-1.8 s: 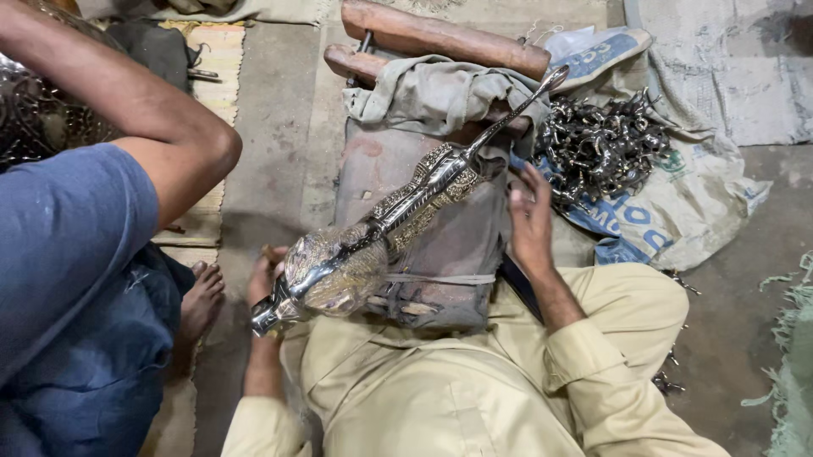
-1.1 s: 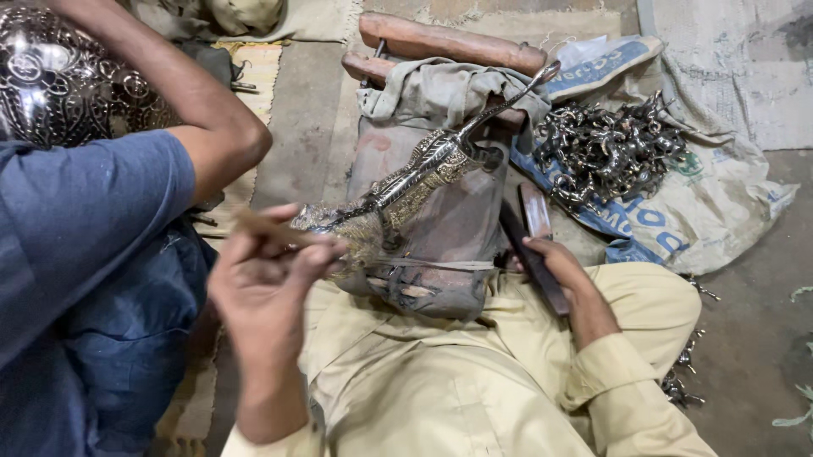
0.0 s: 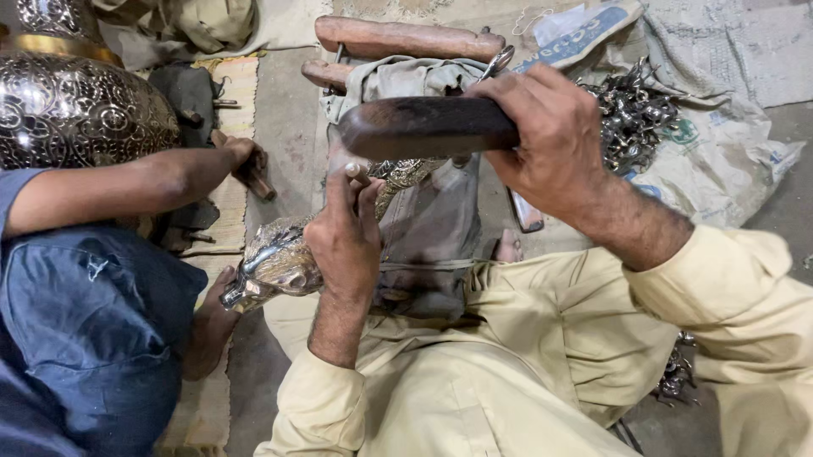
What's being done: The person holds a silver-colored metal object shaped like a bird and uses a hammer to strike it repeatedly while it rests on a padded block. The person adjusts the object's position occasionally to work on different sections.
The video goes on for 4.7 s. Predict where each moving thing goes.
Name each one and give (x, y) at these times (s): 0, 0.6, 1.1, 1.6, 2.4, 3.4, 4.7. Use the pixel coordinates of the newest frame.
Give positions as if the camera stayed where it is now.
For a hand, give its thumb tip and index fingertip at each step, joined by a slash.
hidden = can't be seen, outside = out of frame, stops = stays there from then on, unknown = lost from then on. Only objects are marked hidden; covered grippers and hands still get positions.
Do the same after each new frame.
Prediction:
small wooden-handled chisel: (354, 173) (367, 182) (372, 183) (373, 175) hidden hidden (369, 173)
dark wooden striking bar (hammer): (464, 126) (483, 103) (498, 107) (468, 119) (496, 122) (498, 118) (498, 94)
left hand: (372, 184)/(349, 164) (378, 189)/(360, 170) (372, 195)/(362, 168) (371, 195)/(364, 166) (364, 198)/(367, 167) (371, 190)/(364, 164) (368, 196)/(361, 175)
right hand: (475, 131)/(475, 107) (504, 108)/(476, 76) (512, 111)/(490, 84) (506, 117)/(490, 83) (510, 123)/(495, 97) (503, 117)/(495, 90) (493, 125)/(500, 92)

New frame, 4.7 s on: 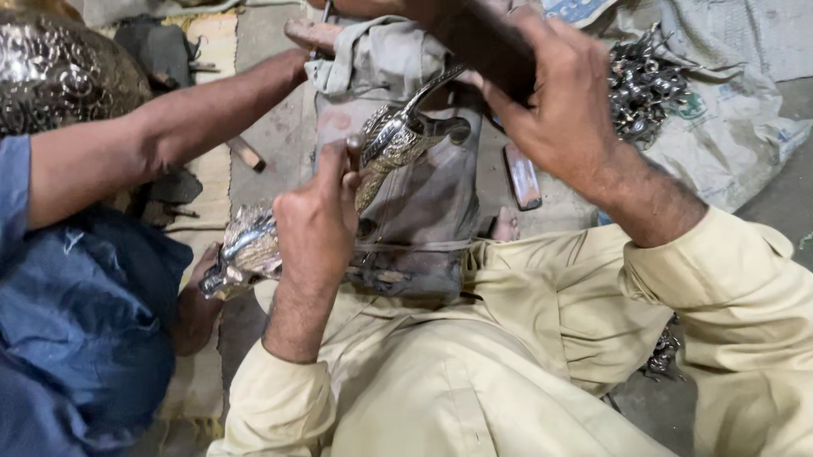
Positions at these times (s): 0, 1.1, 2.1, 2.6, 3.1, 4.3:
dark wooden striking bar (hammer): (489, 44) (494, 94) (479, 73) (489, 97) (497, 99) (508, 98)
right hand: (486, 92)/(494, 53) (496, 107)/(496, 76) (480, 106)/(492, 74) (500, 107)/(492, 83) (505, 106)/(497, 77) (514, 110)/(499, 77)

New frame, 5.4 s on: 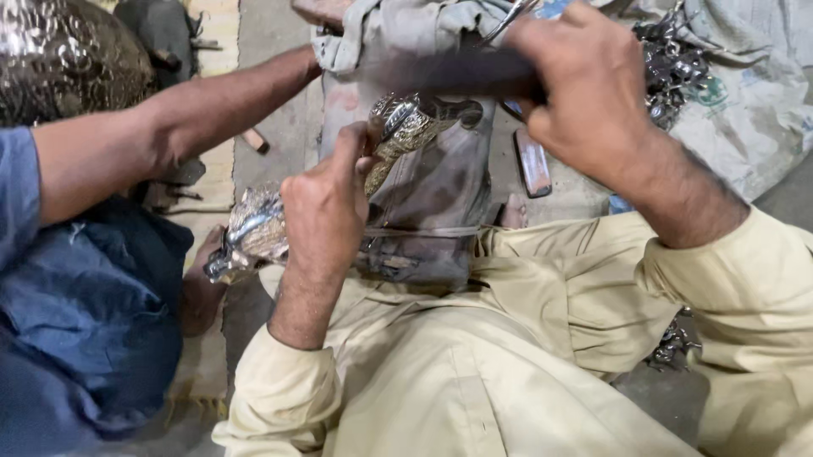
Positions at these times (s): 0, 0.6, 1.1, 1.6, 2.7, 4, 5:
small wooden-handled chisel: (373, 132) (355, 142) hidden hidden (363, 148) (355, 146) hidden
dark wooden striking bar (hammer): (495, 74) (499, 106) (508, 72) (508, 60) (532, 55) (524, 63) (513, 64)
left hand: (363, 156)/(363, 124) (368, 162)/(350, 144) (361, 170)/(333, 130) (365, 170)/(344, 139) (379, 160)/(358, 141) (367, 170)/(351, 139) (373, 160)/(345, 130)
right hand: (528, 87)/(515, 43) (505, 128)/(512, 96) (521, 66)/(511, 45) (524, 57)/(511, 27) (542, 61)/(532, 35) (547, 68)/(539, 39) (529, 70)/(521, 44)

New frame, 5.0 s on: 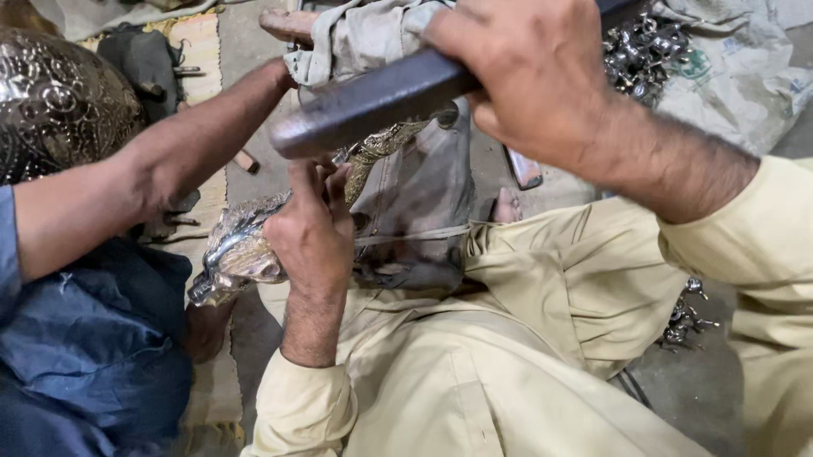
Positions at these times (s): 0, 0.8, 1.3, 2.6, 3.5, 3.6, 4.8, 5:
small wooden-handled chisel: hidden hidden (316, 150) (336, 145) (325, 159) (339, 141) (349, 142) (345, 141)
dark wooden striking bar (hammer): (451, 71) (458, 66) (485, 64) (464, 62) (492, 83) (482, 84) (468, 68) (466, 46)
left hand: (337, 174)/(304, 149) (334, 177)/(313, 153) (337, 168)/(320, 156) (342, 173)/(326, 143) (343, 166)/(325, 139) (346, 165)/(332, 142) (349, 162)/(339, 133) (342, 160)/(338, 133)
right hand: (469, 74)/(453, 51) (484, 65)/(462, 44) (496, 84)/(478, 55) (480, 66)/(467, 22) (499, 93)/(482, 64) (491, 104)/(476, 66) (501, 79)/(484, 37) (513, 83)/(491, 56)

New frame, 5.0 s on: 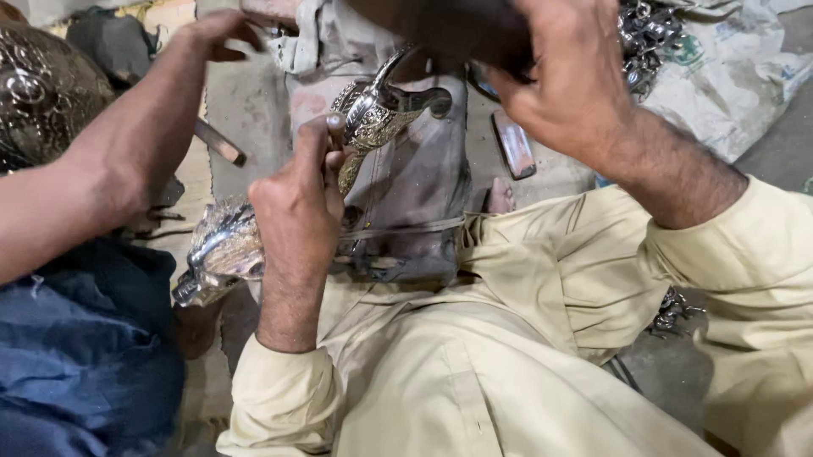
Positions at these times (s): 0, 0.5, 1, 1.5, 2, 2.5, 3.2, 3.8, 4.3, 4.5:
engraved silver metal animal figurine: (348, 163) (348, 163) (348, 163) (348, 163) (348, 163) (348, 163) (348, 163) (349, 197) (347, 245) (328, 275)
small wooden-handled chisel: (335, 128) (329, 127) (339, 138) (345, 128) (320, 134) (217, 183) (114, 228) (153, 244) (276, 402) (302, 425)
dark wooden striking bar (hammer): (464, 25) (504, 65) (491, 60) (494, 58) (524, 70) (547, 221) (541, 249) hidden hidden hidden
left hand: (332, 149)/(328, 120) (340, 145)/(325, 120) (330, 156)/(327, 119) (334, 155)/(334, 120) (332, 142)/(318, 126) (252, 181)/(216, 177) (145, 223)/(114, 217) (170, 255)/(146, 225) (327, 390)/(281, 374) (356, 406)/(310, 388)
right hand: (513, 66)/(491, 37) (517, 75)/(496, 48) (514, 54)/(484, 26) (510, 70)/(491, 32) (524, 80)/(507, 56) (518, 235)/(527, 231) (528, 261)/(545, 230) (398, 194)/(402, 174) (421, 203)/(379, 223) (406, 224)/(379, 228)

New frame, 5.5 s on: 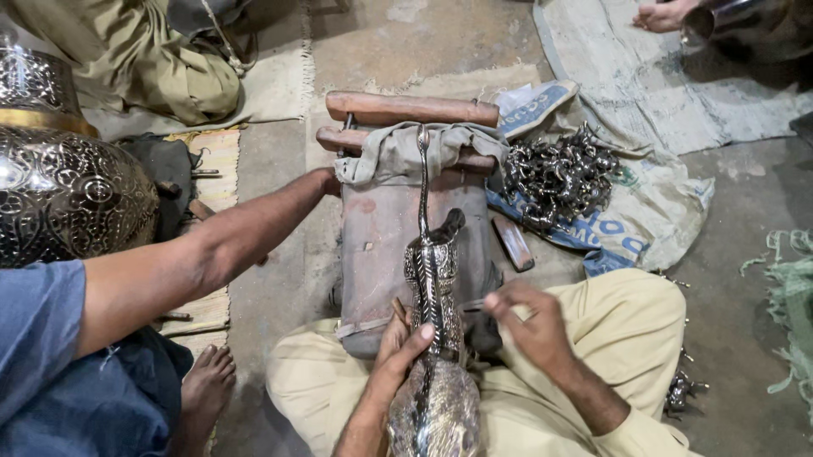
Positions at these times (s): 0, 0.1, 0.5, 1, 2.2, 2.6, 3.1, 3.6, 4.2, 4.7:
engraved silver metal animal figurine: (434, 324) (436, 321) (451, 294) (443, 283) (434, 377) (428, 408) (423, 438) (419, 406) (426, 398) (417, 382)
small wooden-handled chisel: (400, 311) (402, 310) (407, 295) (402, 291) (406, 334) (396, 360) (398, 380) (400, 364) (400, 357) (340, 370)
cloth-padded wooden work block: (413, 225) (413, 225) (418, 215) (418, 186) (405, 207) stops
left hand: (428, 327)/(434, 303) (431, 331)/(435, 305) (435, 319)/(433, 300) (428, 316)/(433, 285) (431, 361)/(439, 330) (418, 383)/(433, 353) (415, 409)/(431, 375) (414, 373)/(433, 365) (420, 371)/(421, 354) (370, 364)/(357, 380)
right hand: (493, 303)/(492, 303) (516, 265)/(517, 255) (474, 244)/(448, 247) (468, 203)/(448, 203) (489, 256)/(497, 247) (464, 378)/(434, 360) (457, 410)/(436, 374) (453, 388)/(443, 358) (455, 380)/(439, 364) (454, 374)/(442, 368)

